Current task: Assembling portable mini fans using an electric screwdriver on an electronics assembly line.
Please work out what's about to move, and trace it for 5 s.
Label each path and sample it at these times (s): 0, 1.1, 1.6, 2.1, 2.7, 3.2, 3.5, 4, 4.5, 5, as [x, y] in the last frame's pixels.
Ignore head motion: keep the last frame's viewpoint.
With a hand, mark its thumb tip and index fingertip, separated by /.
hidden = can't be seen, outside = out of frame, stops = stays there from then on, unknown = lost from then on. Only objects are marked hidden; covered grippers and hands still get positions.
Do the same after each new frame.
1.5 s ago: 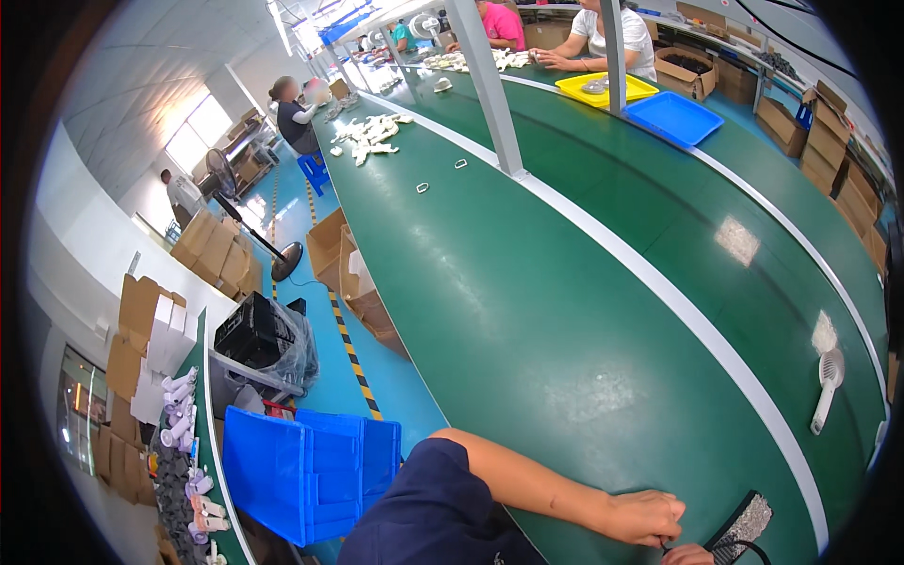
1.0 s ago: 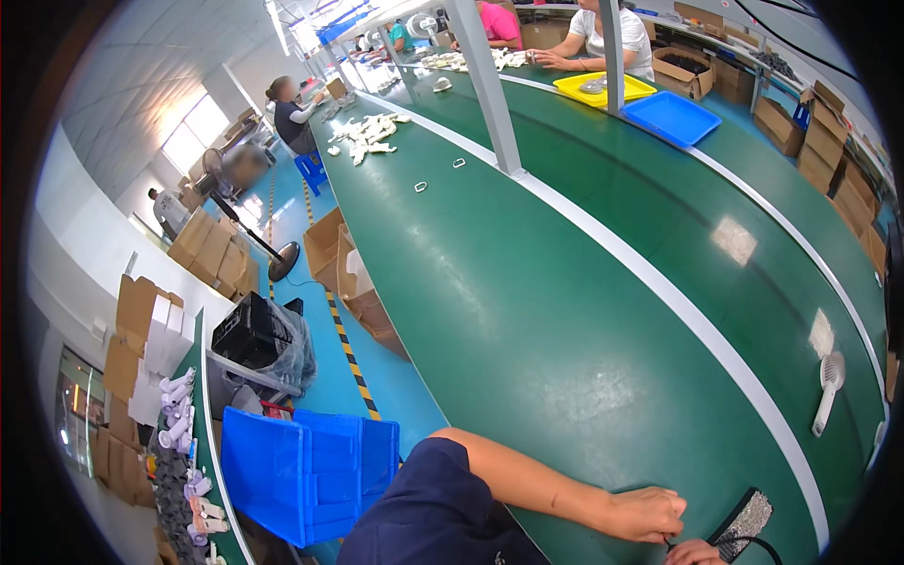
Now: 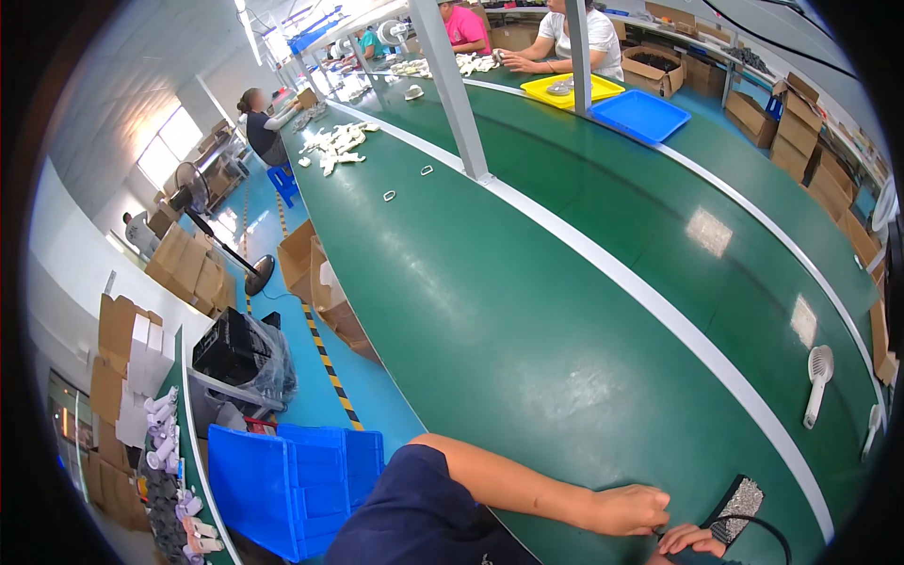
teal electric screwdriver: [698, 558] outside outside outside outside outside outside outside outside outside
left hand: [648, 530]/[648, 522] [645, 532]/[654, 524] [642, 530]/[650, 524] [637, 531]/[650, 525] [644, 531]/[653, 525] [636, 530]/[645, 526] [664, 481]/[680, 471] [657, 491]/[674, 480] [627, 518]/[651, 510] [619, 537]/[639, 525]
right hand: outside/[703, 541] outside/[702, 546] outside/[700, 542] outside/[689, 552] outside outside/[688, 559] outside/[696, 550] outside/[705, 564] outside/[705, 554] outside/[712, 559]

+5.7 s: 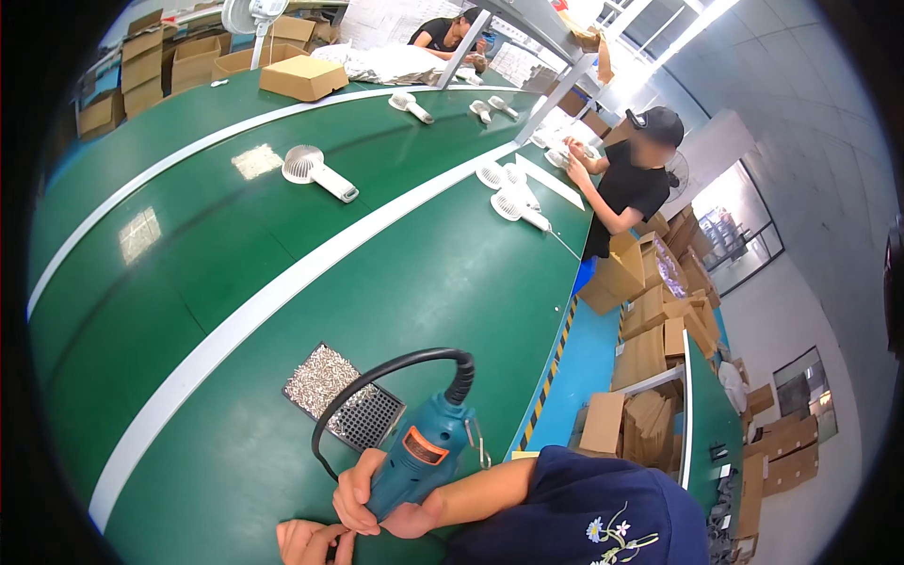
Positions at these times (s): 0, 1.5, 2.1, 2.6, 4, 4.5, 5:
teal electric screwdriver: [417, 459] [401, 485] [409, 474] [407, 489] [411, 470] [406, 476] [397, 482]
left hand: [351, 534]/[343, 532] [372, 484]/[367, 491] [367, 486]/[365, 493] [362, 485]/[361, 491] [377, 488]/[367, 494] [370, 489]/[365, 495] [367, 485]/[360, 490]
right hand: [460, 501]/[366, 493] [436, 518]/[367, 482] [432, 515]/[367, 476] [461, 527]/[384, 484] [443, 504]/[373, 478] [440, 516]/[367, 483] [438, 518]/[366, 480]

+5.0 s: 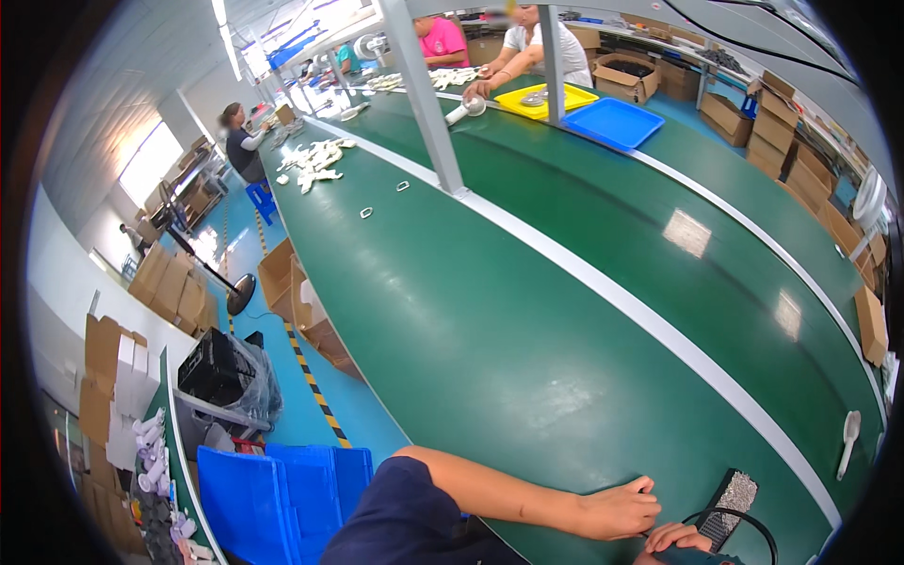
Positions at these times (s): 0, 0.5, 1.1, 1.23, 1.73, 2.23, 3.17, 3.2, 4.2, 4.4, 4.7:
teal electric screwdriver: [695, 558] [709, 543] [703, 554] [705, 556] outside outside outside outside outside outside outside
left hand: [636, 533]/[633, 528] [634, 543]/[637, 534] [643, 526]/[639, 522] [641, 527]/[636, 524] [628, 534]/[628, 533] [616, 544]/[622, 540] [634, 496]/[653, 493] [630, 508]/[650, 503] [605, 532]/[609, 521] stops
right hand: outside/[687, 537] outside/[693, 531] outside/[692, 528] outside/[692, 531] outside/[674, 556] outside outside/[692, 552] outside/[692, 554] outside/[675, 543] outside/[673, 542] outside/[656, 533]

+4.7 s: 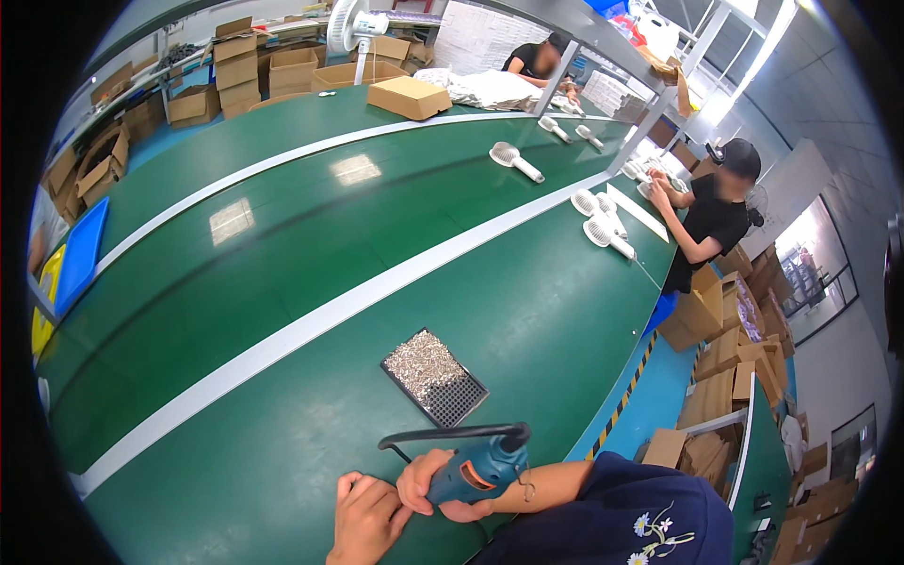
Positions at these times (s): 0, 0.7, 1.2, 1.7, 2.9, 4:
teal electric screwdriver: [473, 475] [469, 501] [481, 540] [504, 495] [495, 507] [506, 508]
right hand: [494, 506]/[416, 488] [453, 537]/[410, 498] [446, 546]/[425, 525] [504, 536]/[433, 502] [532, 545]/[445, 503] [530, 554]/[444, 502]

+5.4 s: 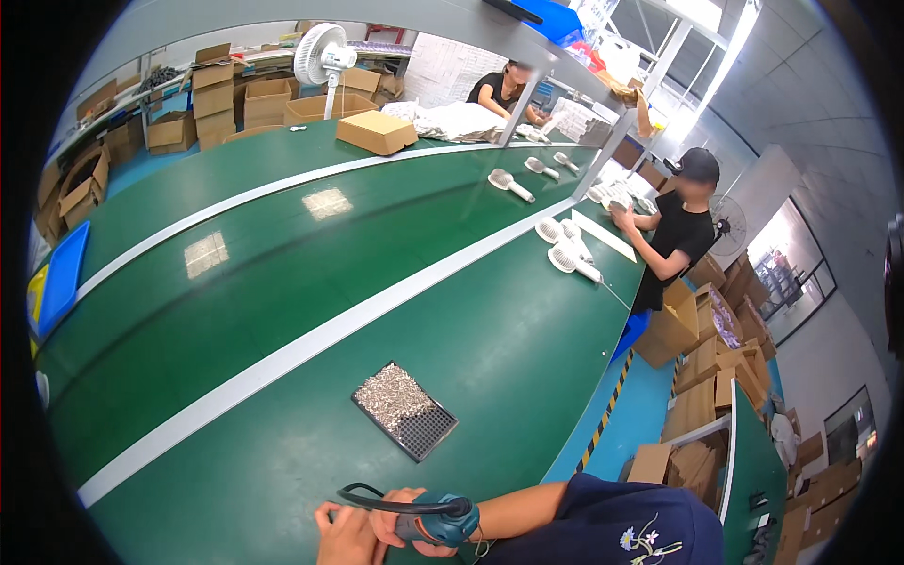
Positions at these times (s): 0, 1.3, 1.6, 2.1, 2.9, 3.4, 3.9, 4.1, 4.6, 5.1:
teal electric screwdriver: [435, 523] [450, 531] [447, 527] [471, 520] [480, 490] [489, 476] [485, 448] [463, 447] [470, 419] [517, 468]
white handheld mini fan: hidden hidden hidden hidden hidden hidden hidden hidden [141, 429] [324, 511]
left hand: [388, 537]/[386, 520] [389, 536]/[387, 521] [387, 524]/[378, 523] [390, 525]/[384, 516] [393, 524]/[385, 521] [304, 509]/[293, 490] unknown
right hand: [444, 550]/[386, 530] [450, 562]/[396, 533] outside/[387, 522] [471, 558]/[408, 523] [500, 536]/[418, 504] [524, 513]/[432, 492] [502, 478]/[445, 469] [488, 466]/[434, 468] [521, 436]/[428, 447] [559, 493]/[462, 473]

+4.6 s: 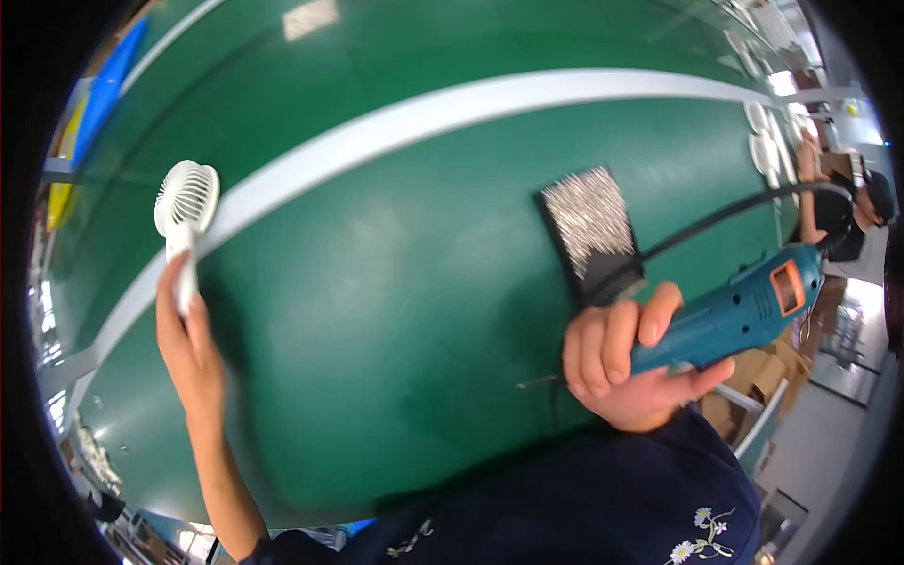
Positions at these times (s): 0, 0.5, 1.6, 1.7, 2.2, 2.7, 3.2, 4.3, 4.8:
teal electric screwdriver: [713, 325] [724, 412] [667, 481] [672, 479] [723, 394] [779, 312] [752, 256] [785, 270] [775, 259]
white handheld mini fan: [182, 229] [472, 364] [449, 356] [448, 354] [453, 347] [455, 333] [476, 294] [464, 289] [464, 289]
left hand: [197, 296]/[184, 253] [513, 392]/[492, 347] [513, 383]/[502, 342] [514, 382]/[503, 342] [510, 382]/[507, 348] [496, 393]/[511, 376] [524, 349]/[532, 339] [600, 374]/[610, 318] [591, 347]/[581, 288]
right hand: [739, 374]/[655, 335] [725, 451]/[678, 390] [643, 519]/[598, 449] [644, 518]/[603, 444] [738, 440]/[681, 382] [783, 371]/[761, 273] [766, 309]/[695, 224] [797, 322]/[768, 243] [789, 314]/[739, 235]

